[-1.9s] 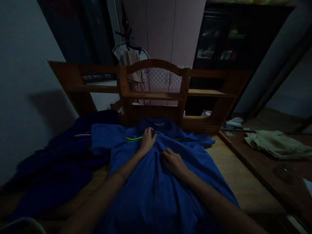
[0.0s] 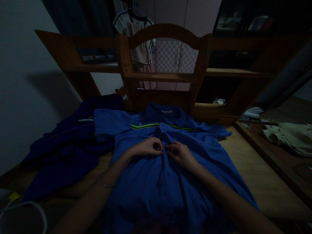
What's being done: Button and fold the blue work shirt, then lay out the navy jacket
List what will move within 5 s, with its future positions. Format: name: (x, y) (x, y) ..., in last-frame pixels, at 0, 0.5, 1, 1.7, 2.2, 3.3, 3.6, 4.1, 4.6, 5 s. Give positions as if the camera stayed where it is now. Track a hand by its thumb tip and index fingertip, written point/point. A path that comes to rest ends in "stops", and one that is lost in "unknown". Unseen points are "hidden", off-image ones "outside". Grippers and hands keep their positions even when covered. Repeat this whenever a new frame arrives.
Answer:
left hand: (162, 153)/(162, 152) (164, 143)/(162, 143) (166, 142)/(164, 141) (165, 144)/(164, 143) (166, 148)/(166, 147) (168, 150)/(162, 143) (168, 152)/(164, 143) (169, 149)/(163, 145) (166, 148)/(164, 152) (167, 149)/(165, 151)
right hand: (169, 152)/(164, 148) (173, 144)/(169, 137) (172, 140)/(170, 139) (170, 143)/(169, 142) (168, 146)/(169, 145) (168, 151)/(170, 148) (168, 148)/(170, 149) (169, 147)/(170, 148) (168, 146)/(168, 147) (169, 144)/(169, 145)

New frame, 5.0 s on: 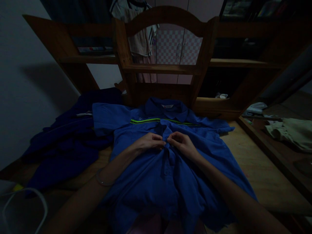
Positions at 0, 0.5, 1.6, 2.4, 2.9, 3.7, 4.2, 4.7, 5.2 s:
left hand: (167, 144)/(165, 146) (167, 146)/(164, 148) (138, 141)/(135, 128) (130, 115)/(133, 109) (176, 143)/(170, 142) (176, 139)/(172, 141) (177, 144)/(177, 141) (177, 139)/(178, 142) (177, 138)/(180, 134)
right hand: (169, 139)/(169, 140) (169, 142)/(171, 144) (201, 148)/(203, 135) (213, 122)/(212, 118) (176, 139)/(178, 147) (185, 140)/(183, 143) (181, 143)/(178, 144) (180, 144)/(175, 144) (180, 142)/(175, 138)

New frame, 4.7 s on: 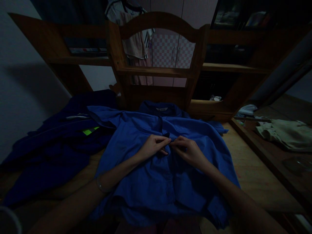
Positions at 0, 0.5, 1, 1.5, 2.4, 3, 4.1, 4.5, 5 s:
left hand: (171, 141)/(172, 145) (171, 141)/(174, 136) (163, 162)/(162, 154) (165, 157)/(164, 155) (165, 145)/(166, 144) (167, 144)/(168, 143) (168, 145)/(166, 145) (169, 148)/(166, 150) (170, 148)/(167, 148)
right hand: (174, 147)/(169, 146) (174, 144)/(170, 140) (178, 141)/(175, 142) (187, 135)/(185, 138) (171, 146)/(170, 145) (171, 145)/(172, 143) (170, 149)/(171, 147) stops

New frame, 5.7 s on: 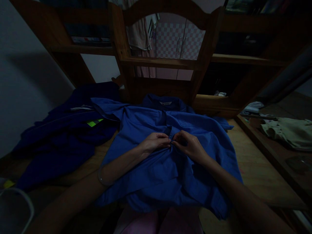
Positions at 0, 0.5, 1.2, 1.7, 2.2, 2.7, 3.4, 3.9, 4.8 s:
left hand: (172, 141)/(170, 140) (173, 142)/(169, 139) (174, 141)/(171, 143) (172, 140)/(170, 134) (174, 142)/(171, 134) (173, 142)/(174, 134) (176, 139)/(173, 130) (172, 141)/(170, 136) (174, 138)/(173, 132)
right hand: (174, 143)/(175, 140) (174, 142)/(175, 139) (176, 141)/(175, 141) (176, 142)/(176, 141) (176, 142)/(176, 140) (176, 138)/(176, 140) (177, 136)/(177, 136) (175, 139)/(175, 138) (178, 134)/(177, 136)

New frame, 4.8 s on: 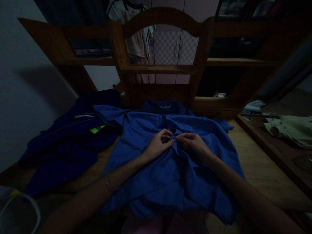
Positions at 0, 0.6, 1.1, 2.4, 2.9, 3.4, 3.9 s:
left hand: (174, 141)/(173, 135) (178, 145)/(178, 131) (180, 151)/(178, 131) (180, 154)/(187, 149) (181, 152)/(187, 148) (180, 151)/(186, 148) (181, 150)/(184, 147)
right hand: (178, 137)/(177, 139) (187, 142)/(188, 146) (183, 141)/(187, 144) (190, 158)/(185, 157) (187, 163)/(187, 153) (189, 157)/(188, 153) (190, 150)/(190, 151)

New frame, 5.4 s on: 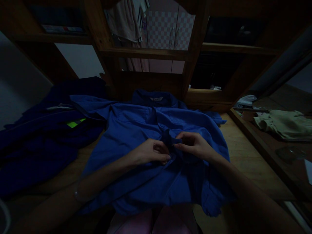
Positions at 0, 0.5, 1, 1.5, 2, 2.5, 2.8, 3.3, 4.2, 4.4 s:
left hand: (171, 158)/(169, 155) (169, 161)/(168, 158) (166, 155)/(168, 152) (168, 154)/(169, 152) (172, 156)/(165, 160) (165, 156)/(161, 163) (167, 156)/(162, 164) (167, 157)/(164, 163) (167, 163)/(160, 169) (167, 163)/(161, 171)
right hand: (176, 146)/(176, 145) (175, 154)/(176, 158) (171, 153)/(172, 151) (171, 155)/(172, 151) (172, 159)/(172, 155) (169, 157)/(168, 155) (168, 157)/(168, 153) (169, 157)/(170, 154) (170, 161)/(169, 157) (170, 162)/(169, 158)

